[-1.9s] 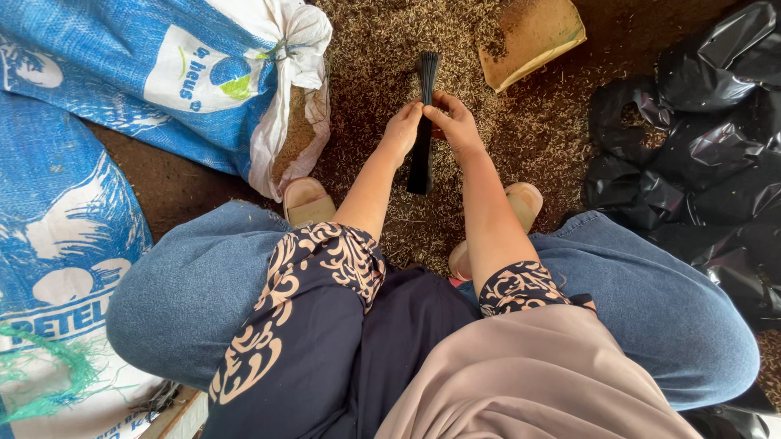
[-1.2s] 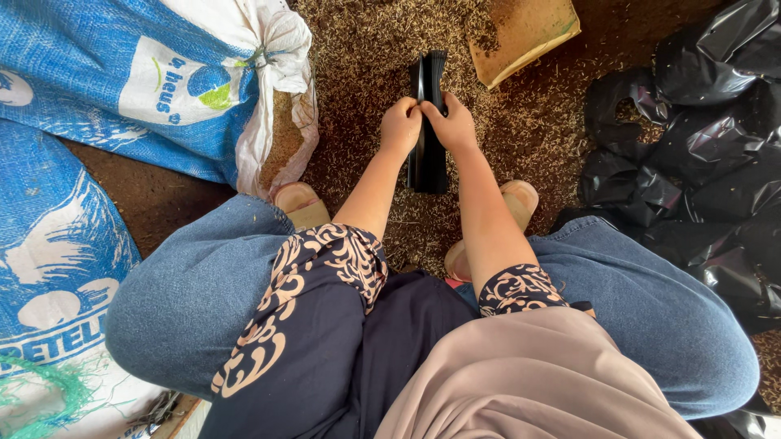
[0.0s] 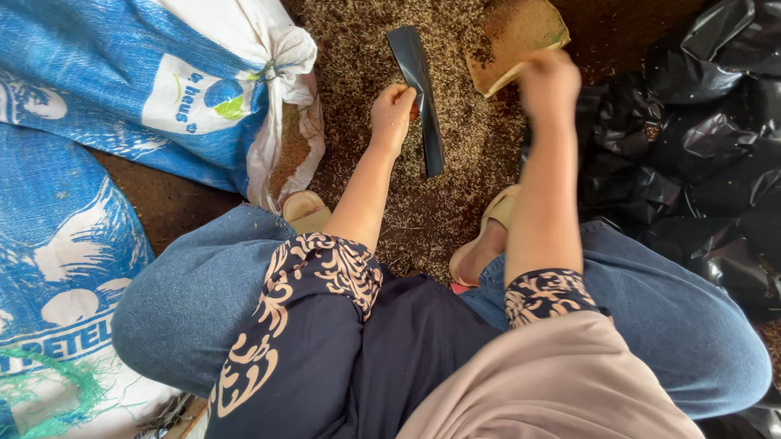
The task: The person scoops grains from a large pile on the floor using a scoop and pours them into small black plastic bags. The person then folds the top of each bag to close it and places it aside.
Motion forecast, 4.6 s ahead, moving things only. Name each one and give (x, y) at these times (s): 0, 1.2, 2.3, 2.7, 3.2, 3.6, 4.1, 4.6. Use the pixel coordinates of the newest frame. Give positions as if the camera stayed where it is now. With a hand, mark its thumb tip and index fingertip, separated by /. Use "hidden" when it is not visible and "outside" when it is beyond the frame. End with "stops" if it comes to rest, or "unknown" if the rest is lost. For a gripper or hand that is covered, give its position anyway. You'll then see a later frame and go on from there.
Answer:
black plastic planting bag: (420, 98) (409, 75) (420, 97) (426, 89) (424, 76) (428, 96) (414, 73) (456, 101)
flat black plastic bag: (422, 98) (413, 75) (442, 97) (443, 86) (449, 81) (513, 99) (564, 144) (564, 144)
left hand: (414, 91)/(417, 98) (423, 79)/(425, 77) (413, 76)/(417, 79) (423, 82)/(427, 91) (429, 76)/(431, 87) (391, 69)/(402, 79) (392, 62)/(400, 61) (439, 110)/(434, 119)
right hand: (529, 66)/(525, 55) (432, 78)/(433, 82) (452, 76)/(453, 80) (442, 70)/(442, 74) (458, 64)/(458, 72) (565, 67)/(558, 79) (531, 60)/(541, 51) (496, 62)/(488, 63)

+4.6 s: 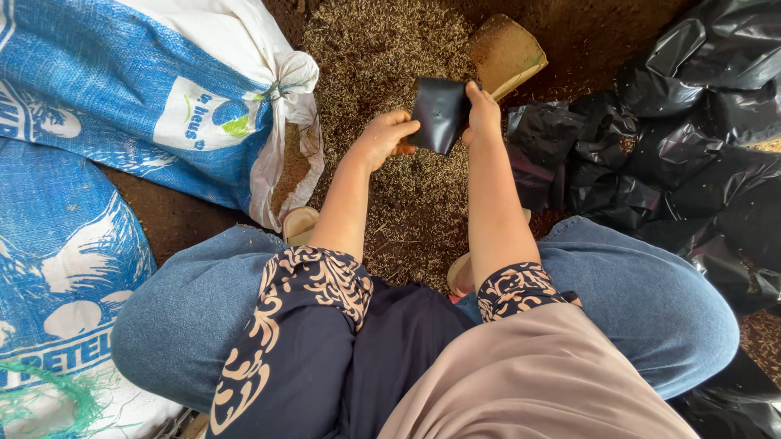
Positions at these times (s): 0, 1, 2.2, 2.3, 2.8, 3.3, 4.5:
black plastic planting bag: (437, 115) (418, 141) (422, 138) (423, 140) (419, 125) (404, 130) (433, 122)
left hand: (421, 121)/(418, 130) (429, 121)/(427, 113) (415, 112)/(420, 107) (422, 117)/(425, 109) (385, 116)/(387, 108) (377, 118)/(386, 120) (414, 136)/(407, 138)
right hand: (470, 79)/(464, 81) (434, 108)/(432, 114) (425, 118)/(426, 123) (428, 117)/(429, 125) (448, 107)/(446, 111) (493, 93)/(489, 98) (444, 111)/(450, 102)

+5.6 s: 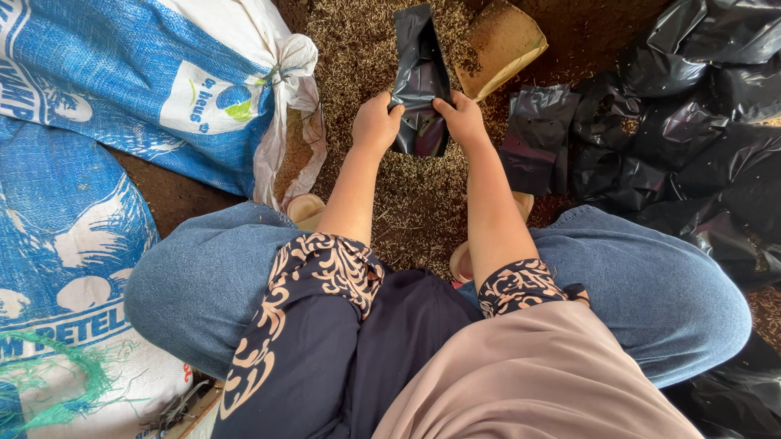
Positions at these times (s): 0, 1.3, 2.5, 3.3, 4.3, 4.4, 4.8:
black plastic planting bag: (420, 88) (427, 113) (415, 108) (413, 110) (411, 105) (404, 110) (395, 120)
left hand: (401, 107)/(391, 109) (403, 97)/(401, 94) (397, 88)/(391, 92) (399, 94)/(395, 95) (375, 100)/(381, 104) (360, 103)/(364, 97) (381, 101)/(373, 96)
right hand: (435, 101)/(438, 97) (437, 76)/(447, 77) (439, 85)/(446, 89) (410, 123)/(421, 76) (434, 125)/(444, 108) (448, 130)/(450, 119) (407, 134)/(433, 78)

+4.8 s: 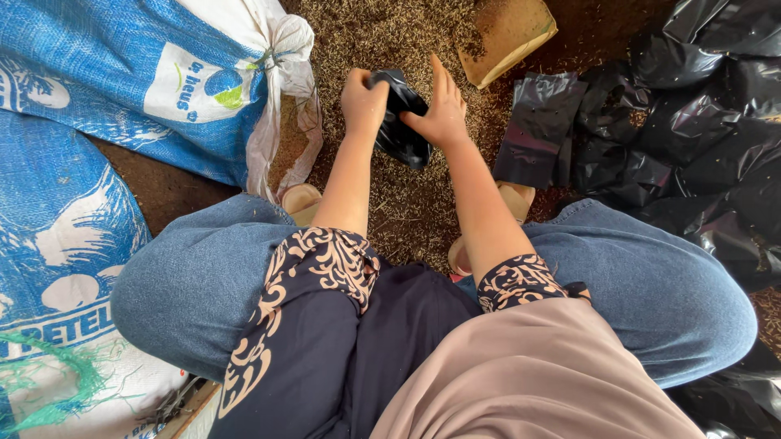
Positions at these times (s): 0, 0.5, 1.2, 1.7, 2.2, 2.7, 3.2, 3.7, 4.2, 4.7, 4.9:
black plastic planting bag: (400, 117) (406, 88) (401, 71) outside outside outside outside outside (353, 31) (374, 22) (366, 42)
tan plastic scoop: (506, 38) (506, 38) (506, 38) (506, 38) (505, 33) (493, 37) (465, 53) (473, 57) (475, 61) (444, 66) (426, 67)
left hand: (381, 85)/(372, 80) (375, 93)/(366, 81) (376, 82)/(366, 80) (348, 51)/(320, 59) (363, 104)/(336, 96) (373, 74)/(344, 74) (414, 55)/(390, 52) (380, 39)/(381, 11) (338, 44)/(329, 33) (381, 45)/(374, 33) (378, 72)/(371, 62)
right hand: (408, 120)/(436, 60) (428, 91)/(442, 81) (417, 88)/(440, 57) (498, 55)/(510, 59) (516, 47)/(539, 26) (523, 55)/(534, 2) (486, 69)/(498, 32) (480, 55)/(489, 52) (491, 55)/(498, 69) (458, 55)/(475, 64) (429, 54)/(452, 67)

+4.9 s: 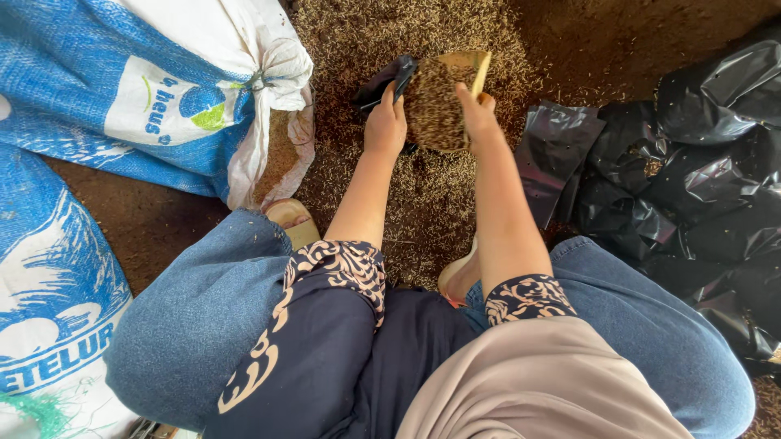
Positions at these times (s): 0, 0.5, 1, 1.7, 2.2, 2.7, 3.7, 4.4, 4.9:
black plastic planting bag: (397, 93) (349, 113) (359, 119) (370, 103) (373, 113) (380, 114) (373, 116) (383, 113) (374, 95)
tan plastic scoop: (451, 98) (384, 90) (511, 69) stops
left hand: (398, 95)/(390, 80) (348, 108)/(329, 89) (342, 116)/(338, 88) (339, 109)/(335, 111) (350, 110)/(342, 114) (348, 95)/(345, 96) (353, 90)/(348, 94) (360, 88)/(316, 71) (340, 93)/(332, 89)
right hand: (457, 86)/(478, 95) (364, 120)/(411, 66) (476, 67)/(508, 57) (420, 105)/(426, 102) (412, 100)/(418, 89) (424, 93)/(420, 83) (393, 109)/(398, 109) (422, 89)/(445, 81) (422, 88)/(435, 90)

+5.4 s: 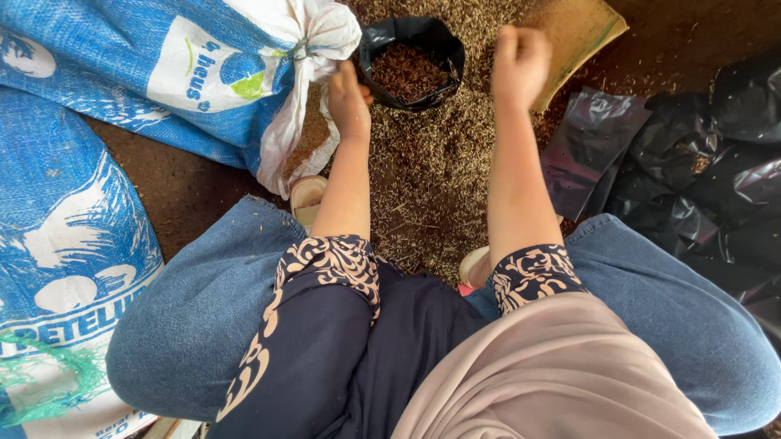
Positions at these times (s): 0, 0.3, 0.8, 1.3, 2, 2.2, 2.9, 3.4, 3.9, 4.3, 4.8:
black plastic planting bag: (411, 63) (411, 63) (411, 63) (411, 63) (411, 63) (409, 63) (417, 83) (412, 80) (414, 70) (418, 75) (420, 73)
tan plastic scoop: (569, 44) (561, 49) (561, 80) (503, 106) (526, 87) (542, 72) (482, 53) (526, 35) (538, 64) stops
left hand: (346, 71)/(358, 84) (387, 119)/(373, 115) (428, 131)/(394, 125) (461, 112)/(425, 109) (441, 68)/(441, 62) (391, 64)/(367, 59) (427, 109)/(422, 104) (410, 106)/(399, 115) (398, 89)/(383, 98) (393, 90)/(387, 101) (392, 82)/(387, 95)
right hand: (507, 32)/(511, 41) (564, 75)/(601, 66) (599, 102)/(611, 70) (519, 126)/(533, 109) (552, 87)/(558, 89) (562, 71)/(570, 73) (475, 51)/(522, 50) (524, 46)/(586, 17) (495, 152)/(517, 166) (484, 103)/(482, 100) (449, 155)/(422, 139)

